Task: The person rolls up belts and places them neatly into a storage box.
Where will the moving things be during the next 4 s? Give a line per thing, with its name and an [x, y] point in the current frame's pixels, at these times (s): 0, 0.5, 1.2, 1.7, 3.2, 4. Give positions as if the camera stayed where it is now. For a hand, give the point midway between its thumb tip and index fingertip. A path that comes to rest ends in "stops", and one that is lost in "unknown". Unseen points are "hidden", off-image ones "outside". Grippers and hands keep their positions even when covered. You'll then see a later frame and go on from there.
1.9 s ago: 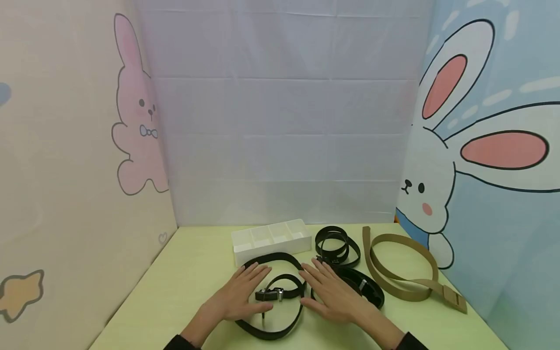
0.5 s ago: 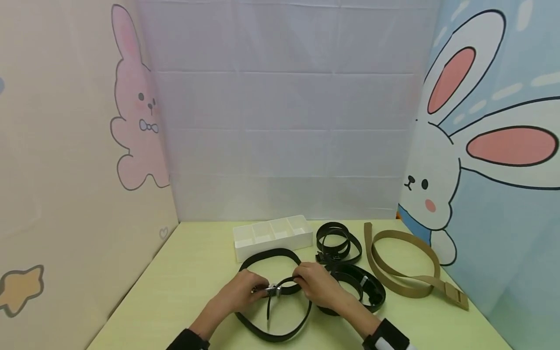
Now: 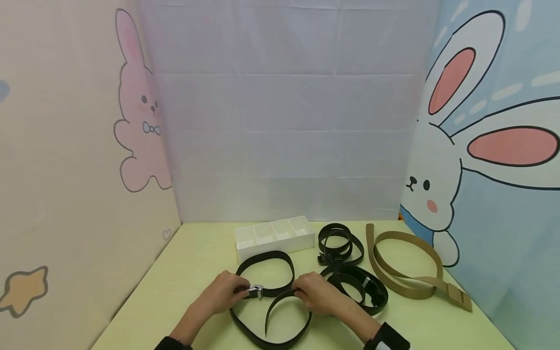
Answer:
black belt with silver buckle: [271, 297] [268, 297] [268, 298] [266, 299] [262, 304] [267, 301]
left hand: [248, 293] [260, 293] [264, 294] [255, 313] [253, 289] [251, 283]
right hand: [293, 294] [286, 302] [283, 296] [282, 292] [284, 285] [302, 279]

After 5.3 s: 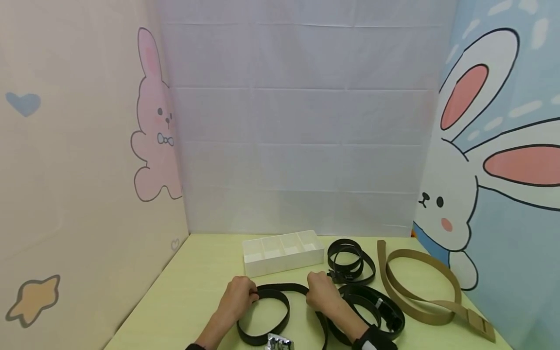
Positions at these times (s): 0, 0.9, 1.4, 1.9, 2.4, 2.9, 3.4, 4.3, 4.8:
left hand: [258, 297] [266, 298] [264, 296] [261, 297] [262, 297] [263, 297] [266, 296] [255, 333] [237, 337]
right hand: [313, 291] [301, 289] [307, 290] [317, 295] [314, 296] [284, 295] [282, 296] [291, 294] [297, 295]

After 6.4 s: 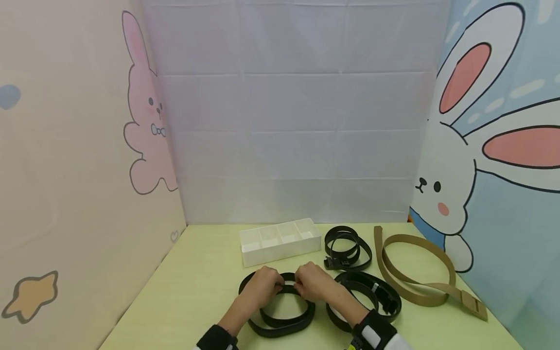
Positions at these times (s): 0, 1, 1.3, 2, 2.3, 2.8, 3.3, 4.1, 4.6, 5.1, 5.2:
left hand: [281, 288] [272, 290] [265, 290] [259, 288] [260, 287] [263, 286] [264, 287] [279, 289] [283, 290] [257, 282] [244, 281]
right hand: [298, 286] [310, 286] [315, 289] [310, 289] [289, 287] [299, 290] [301, 301] [290, 292] [292, 290] [297, 293] [298, 293]

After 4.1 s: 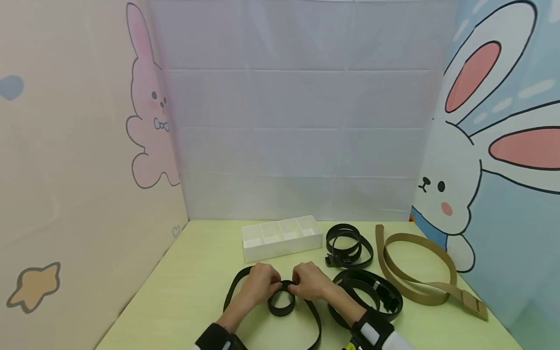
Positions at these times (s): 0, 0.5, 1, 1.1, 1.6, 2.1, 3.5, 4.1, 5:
black belt with silver buckle: [278, 306] [280, 307] [279, 307] [279, 307] [282, 305] [290, 303] [286, 300] stops
left hand: [280, 286] [284, 287] [258, 278] [245, 276] [241, 285] [273, 267] [268, 272] [249, 299] [285, 284]

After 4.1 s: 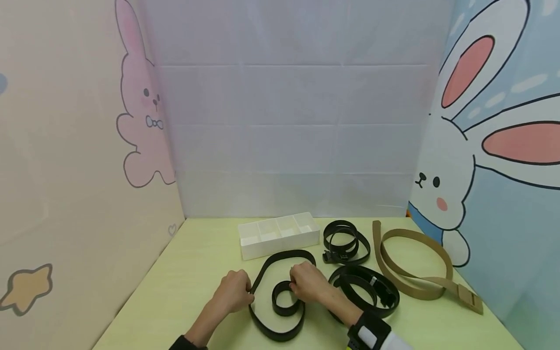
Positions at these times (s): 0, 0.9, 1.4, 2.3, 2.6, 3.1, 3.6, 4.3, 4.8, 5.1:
black belt with silver buckle: [283, 297] [284, 293] [281, 291] [271, 289] [272, 291] [270, 297] [267, 295] [270, 300] [273, 303] [278, 303]
left hand: [246, 297] [282, 282] [278, 286] [256, 278] [257, 276] [260, 276] [260, 275] [266, 279] stops
right hand: [293, 287] [291, 287] [292, 279] [299, 287] [286, 311] [295, 292] [298, 306] [284, 289] [286, 277] [305, 280]

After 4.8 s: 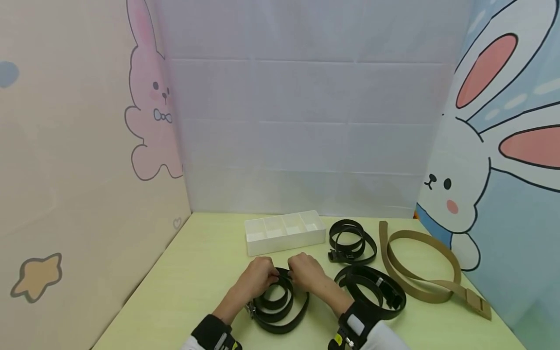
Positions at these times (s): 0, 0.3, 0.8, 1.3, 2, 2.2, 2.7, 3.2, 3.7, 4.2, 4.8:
black belt with silver buckle: [277, 300] [283, 301] [289, 302] [288, 303] [286, 306] [286, 305] [285, 305] [284, 304] [285, 304] [285, 302] [287, 295]
left hand: [278, 278] [276, 276] [273, 275] [275, 276] [279, 278] [281, 278] [287, 276] [283, 272] [247, 306] [245, 286] [279, 265]
right hand: [292, 275] [311, 279] [323, 284] [302, 276] [303, 280] [299, 280] [294, 277] [301, 276] [312, 274] [309, 278] [304, 283]

